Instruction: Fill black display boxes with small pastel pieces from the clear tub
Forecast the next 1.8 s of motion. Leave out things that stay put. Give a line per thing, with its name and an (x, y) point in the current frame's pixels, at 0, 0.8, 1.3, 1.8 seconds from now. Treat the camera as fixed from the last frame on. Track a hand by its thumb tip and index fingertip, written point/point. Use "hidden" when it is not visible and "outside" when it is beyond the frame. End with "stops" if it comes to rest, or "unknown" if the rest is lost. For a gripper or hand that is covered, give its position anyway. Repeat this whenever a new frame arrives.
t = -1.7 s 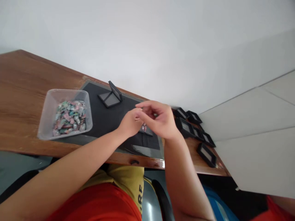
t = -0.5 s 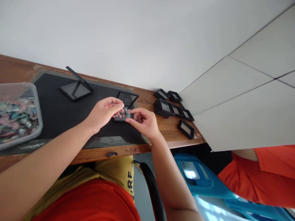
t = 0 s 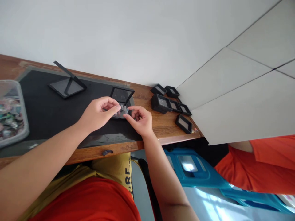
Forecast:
left hand: (122, 107)/(119, 107) (125, 112)/(124, 109) (127, 117)/(123, 108) (128, 118)/(125, 108)
right hand: (123, 115)/(127, 110) (120, 117)/(123, 118) (119, 121)/(119, 114) (116, 127)/(121, 119)

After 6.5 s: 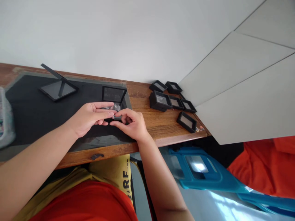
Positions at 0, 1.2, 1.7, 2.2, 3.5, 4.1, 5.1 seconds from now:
left hand: (117, 114)/(115, 105) (120, 121)/(117, 114) (112, 101)/(109, 108) (113, 106)/(109, 113) (101, 107)/(106, 109) (111, 108)/(110, 113) (112, 108)/(111, 112)
right hand: (109, 122)/(114, 117) (109, 124)/(110, 119) (115, 116)/(118, 114) (116, 115)/(119, 113) (121, 110)/(120, 116) (120, 110)/(120, 118) (120, 111)/(121, 115)

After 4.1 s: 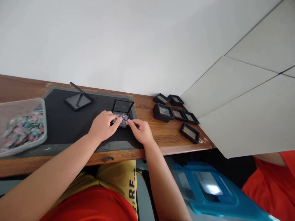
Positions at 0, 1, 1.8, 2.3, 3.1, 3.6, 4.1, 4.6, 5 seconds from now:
left hand: (120, 118)/(118, 122) (121, 118)/(119, 121) (115, 123)/(116, 121) (119, 124)/(117, 126) (117, 125)/(118, 126) (117, 123)/(116, 126) (109, 122)/(112, 120) (112, 123)/(113, 123) (114, 123)/(113, 122)
right hand: (127, 120)/(126, 127) (127, 121)/(127, 125) (127, 122)/(127, 125) (127, 123)/(127, 126) (126, 125)/(121, 121) (126, 126)/(120, 122) (128, 124)/(126, 122) stops

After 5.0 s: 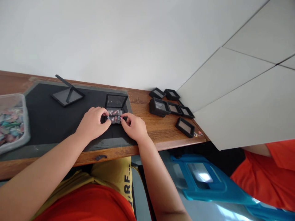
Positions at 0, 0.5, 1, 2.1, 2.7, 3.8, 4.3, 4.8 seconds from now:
black hinged display box: (115, 109) (115, 109) (115, 109) (115, 113) (116, 116) (115, 116) (115, 113) (116, 109)
left hand: (108, 119)/(107, 117) (109, 119)/(108, 118) (109, 118)/(109, 114) (102, 113)/(103, 115) (99, 110)/(100, 105) (113, 119)/(106, 106) (113, 120)/(107, 106) (114, 113)/(109, 107)
right hand: (122, 120)/(120, 117) (122, 119)/(121, 117) (123, 117)/(122, 116) (123, 94)/(124, 103) (117, 105)/(126, 111) (117, 129)/(113, 107) (118, 125)/(113, 103) (117, 122)/(116, 99)

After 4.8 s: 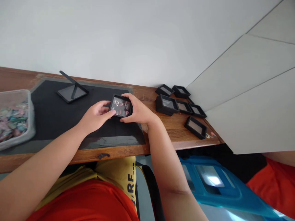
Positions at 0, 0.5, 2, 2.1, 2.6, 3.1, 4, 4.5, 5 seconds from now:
black hinged display box: (120, 107) (118, 109) (117, 110) (116, 110) (115, 113) (117, 112) (118, 108) stops
left hand: (117, 110)/(113, 104) (118, 110)/(117, 107) (120, 113)/(113, 102) (121, 118)/(114, 103) (115, 117)/(109, 108) (114, 117)/(107, 108) (116, 119)/(107, 107) stops
right hand: (121, 120)/(120, 96) (118, 119)/(116, 104) (119, 120)/(117, 97) (119, 119)/(117, 98) (118, 110)/(116, 103) (120, 100)/(116, 99) (128, 100)/(132, 94) (132, 122)/(129, 116) (130, 122)/(130, 119)

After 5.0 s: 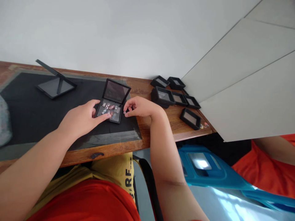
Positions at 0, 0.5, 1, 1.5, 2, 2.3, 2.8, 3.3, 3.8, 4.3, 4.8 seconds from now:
small pink piece: (125, 113) (122, 114) (118, 110) (116, 110) (119, 114) (119, 113) hidden hidden hidden hidden hidden
left hand: (110, 113)/(99, 104) (109, 113)/(100, 104) (108, 112)/(100, 104) (106, 112)/(100, 104) (106, 112)/(100, 104) (106, 112)/(99, 103) (106, 112)/(99, 104) (106, 112)/(99, 103) (104, 110)/(99, 103) (104, 111)/(99, 103) (101, 109)/(99, 103)
right hand: (125, 116)/(125, 113) (123, 117)/(124, 115) (121, 109)/(120, 110) (120, 110)/(117, 112) (123, 113)/(119, 115) (123, 111)/(119, 109) (120, 114)/(122, 107) (119, 116)/(119, 111) (111, 119)/(109, 116) (109, 119)/(109, 118) (112, 116)/(104, 117)

